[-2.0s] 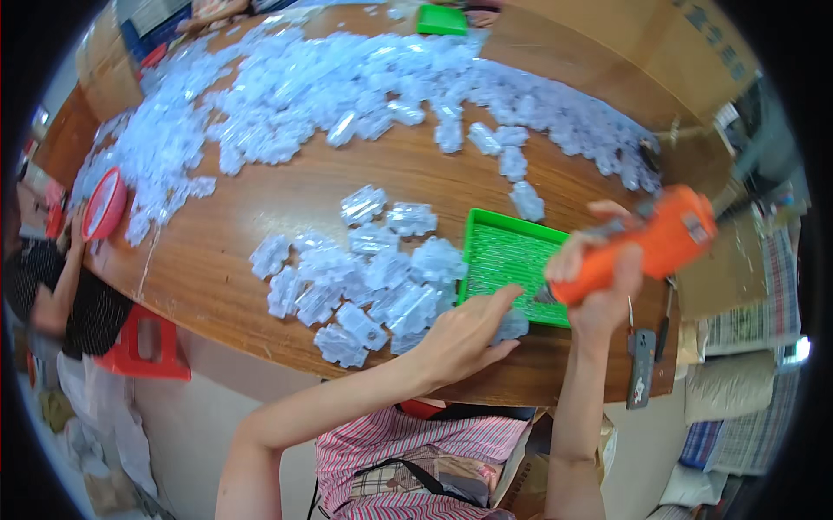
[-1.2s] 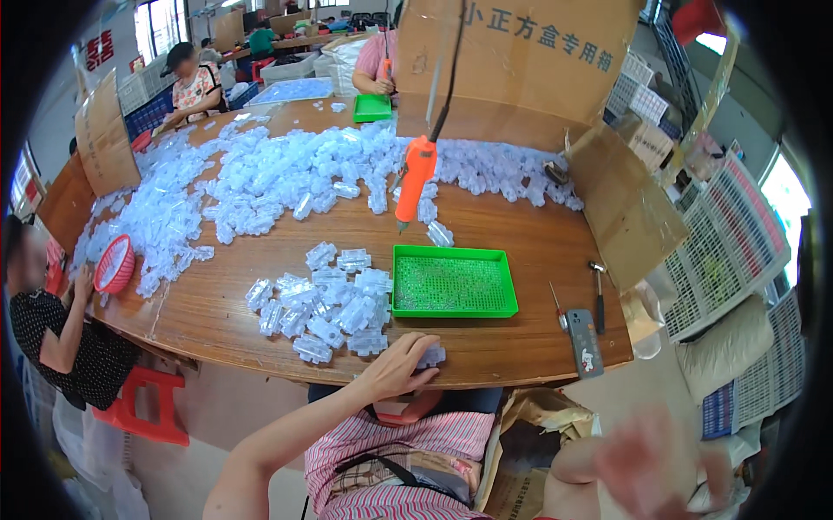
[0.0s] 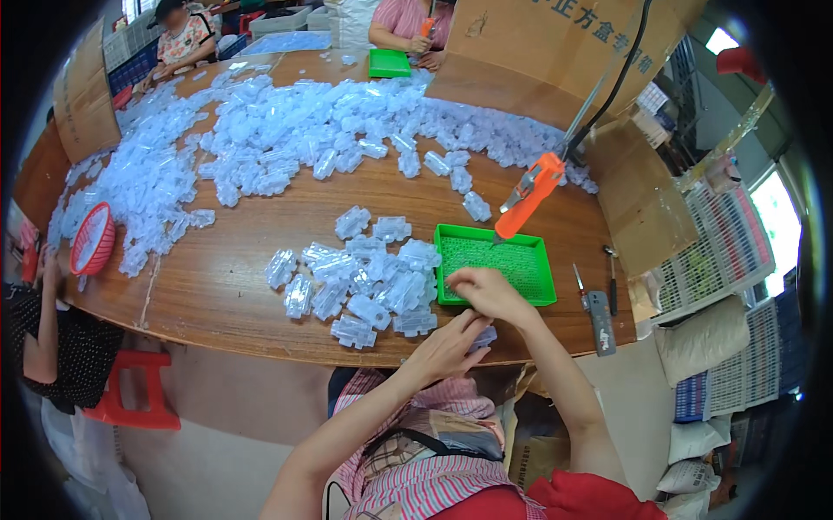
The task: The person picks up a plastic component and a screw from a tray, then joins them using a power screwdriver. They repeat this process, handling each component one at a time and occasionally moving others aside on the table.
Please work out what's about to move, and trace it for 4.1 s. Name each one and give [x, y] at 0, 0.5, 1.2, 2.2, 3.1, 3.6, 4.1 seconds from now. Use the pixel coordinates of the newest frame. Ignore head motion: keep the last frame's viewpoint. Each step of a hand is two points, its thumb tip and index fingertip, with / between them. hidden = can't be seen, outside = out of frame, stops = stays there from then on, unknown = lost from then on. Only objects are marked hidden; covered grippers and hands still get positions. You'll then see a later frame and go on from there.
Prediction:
orange power screwdriver: [530, 196] [513, 174] [521, 200] [494, 224] [548, 284] [502, 234] [494, 234]
clear plastic component: [482, 337] [481, 341] [473, 326] [468, 323] [469, 319] [471, 323] [470, 316]
left hand: [487, 348]/[489, 318] [488, 356]/[491, 327] [478, 322]/[470, 316] [478, 321]/[470, 321] [480, 317]/[467, 317] [468, 324]/[465, 315] [467, 322]/[459, 316]
right hand: [463, 285]/[453, 283] [515, 207]/[513, 186] [513, 229]/[488, 232] [515, 246]/[477, 246] [549, 300]/[496, 277] [542, 248]/[490, 243] [530, 249]/[482, 246]

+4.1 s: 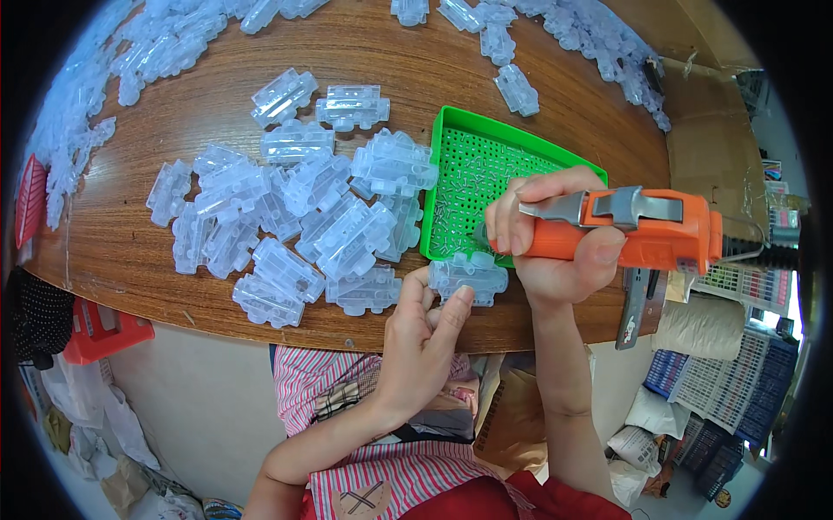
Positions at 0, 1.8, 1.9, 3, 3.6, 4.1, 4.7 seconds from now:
orange power screwdriver: [605, 230] [614, 234] [616, 235] [669, 337] [673, 235] [626, 210] [674, 334]
clear plastic component: [469, 279] [471, 290] [472, 289] [469, 284] [503, 296] [477, 283] [476, 283]
left hand: [461, 293]/[451, 273] [478, 299]/[444, 283] [477, 297]/[444, 280] [480, 294]/[451, 279] [501, 316]/[489, 256] [481, 297]/[453, 281] [483, 296]/[465, 275]
right hand: [634, 250]/[527, 186] [639, 255]/[536, 191] [640, 255]/[537, 190] [714, 425]/[640, 283] [709, 266]/[610, 178] [640, 221]/[549, 175] [717, 424]/[653, 286]

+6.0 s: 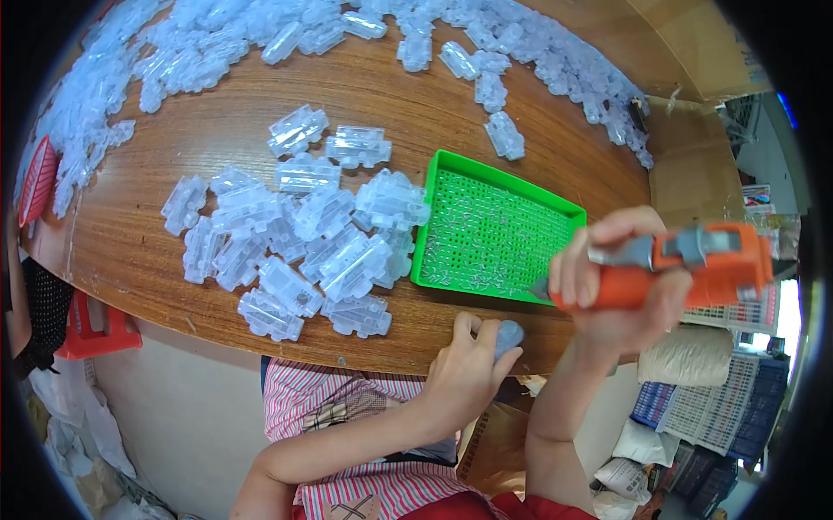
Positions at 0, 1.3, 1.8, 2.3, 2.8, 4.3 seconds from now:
orange power screwdriver: [661, 269] [606, 230] [640, 251] [599, 226] [622, 259] [589, 239]
clear plastic component: [355, 266] [453, 314] [481, 306] [464, 323] [460, 312] [460, 308]
left hand: [512, 347]/[492, 319] [458, 314]/[463, 304] [487, 320]/[473, 266] [471, 332]/[464, 311] [472, 319]/[466, 310] [463, 313]/[448, 300]
right hand: [688, 285]/[595, 224] [632, 229]/[557, 192] [692, 268]/[597, 204] [607, 215]/[541, 192] [671, 279]/[587, 222] [619, 244]/[535, 204]

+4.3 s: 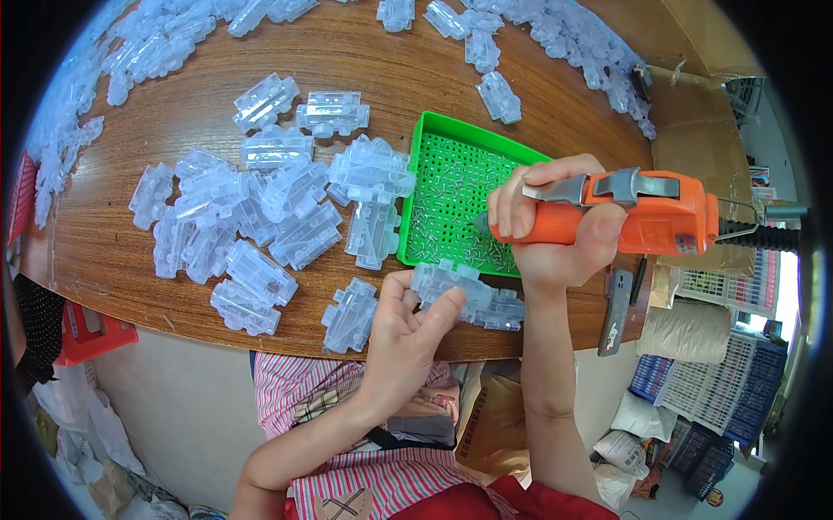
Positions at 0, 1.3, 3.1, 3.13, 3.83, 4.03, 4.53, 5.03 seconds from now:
orange power screwdriver: [601, 213] [604, 189] [640, 326] [654, 310] [592, 200] [589, 204] [660, 335] [624, 346]
clear plastic component: [452, 289] [462, 304] [459, 287] stops
left hand: [455, 293]/[438, 278] [474, 324]/[455, 280] [467, 294]/[433, 274] stops
right hand: [636, 221]/[535, 171] [643, 201]/[537, 151] [656, 411]/[559, 275] [705, 387]/[591, 267] [624, 208]/[523, 169] [614, 211]/[519, 170] [717, 414]/[634, 282] [626, 456]/[538, 278]

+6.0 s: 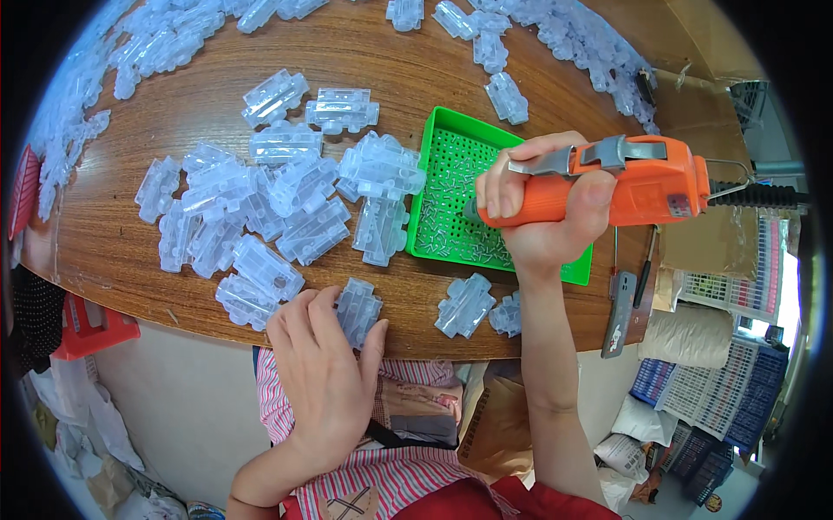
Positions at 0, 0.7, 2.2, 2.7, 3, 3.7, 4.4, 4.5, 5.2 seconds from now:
orange power screwdriver: [592, 186] [660, 332] [685, 330] [640, 329] [625, 356] [593, 203] [644, 266] [656, 324] [608, 356]
clear plastic component: [357, 312] [448, 287] [452, 291] [443, 285] [441, 284] [444, 277] [439, 272] [435, 271] [428, 266]
left hand: [373, 330]/[329, 288] [461, 293]/[434, 269] [462, 306]/[446, 278] [464, 295]/[454, 280] [465, 294]/[457, 280] [447, 297]/[443, 274] [450, 294]/[442, 265] [447, 291]/[440, 263] [442, 288]/[433, 262]
right hand: [618, 188]/[517, 150] [718, 413]/[632, 281] [734, 409]/[692, 287] [697, 412]/[599, 272] [612, 453]/[538, 299] [622, 212]/[515, 154] [717, 322]/[609, 210] [715, 410]/[631, 274] [582, 456]/[504, 282]

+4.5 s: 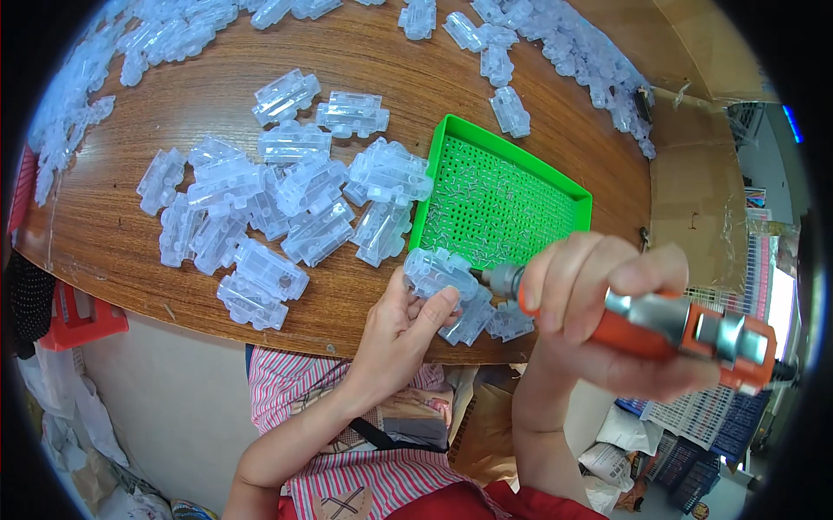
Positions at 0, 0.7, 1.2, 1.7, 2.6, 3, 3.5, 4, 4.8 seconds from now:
orange power screwdriver: [651, 326] [609, 353] [590, 215] [588, 214] [649, 226] [588, 195] [663, 292] [634, 337] [607, 180]
clear plastic component: [440, 274] [434, 269] [446, 276] [446, 277] [495, 261] [454, 288] [454, 282] [453, 278] [447, 308]
left hand: [449, 294]/[442, 267] [445, 291]/[435, 266] [446, 282]/[441, 290] [441, 285]/[437, 289] [473, 290]/[471, 244] [454, 299]/[441, 301] [451, 288]/[444, 301] [452, 285]/[444, 297] [421, 236]/[416, 199]
right hand: [705, 405]/[630, 280] [585, 447]/[517, 285] [621, 226]/[520, 176] [603, 229]/[510, 176] [707, 255]/[612, 176] [612, 200]/[519, 162] [718, 345]/[630, 237] [636, 424]/[556, 279] [621, 184]/[534, 145]

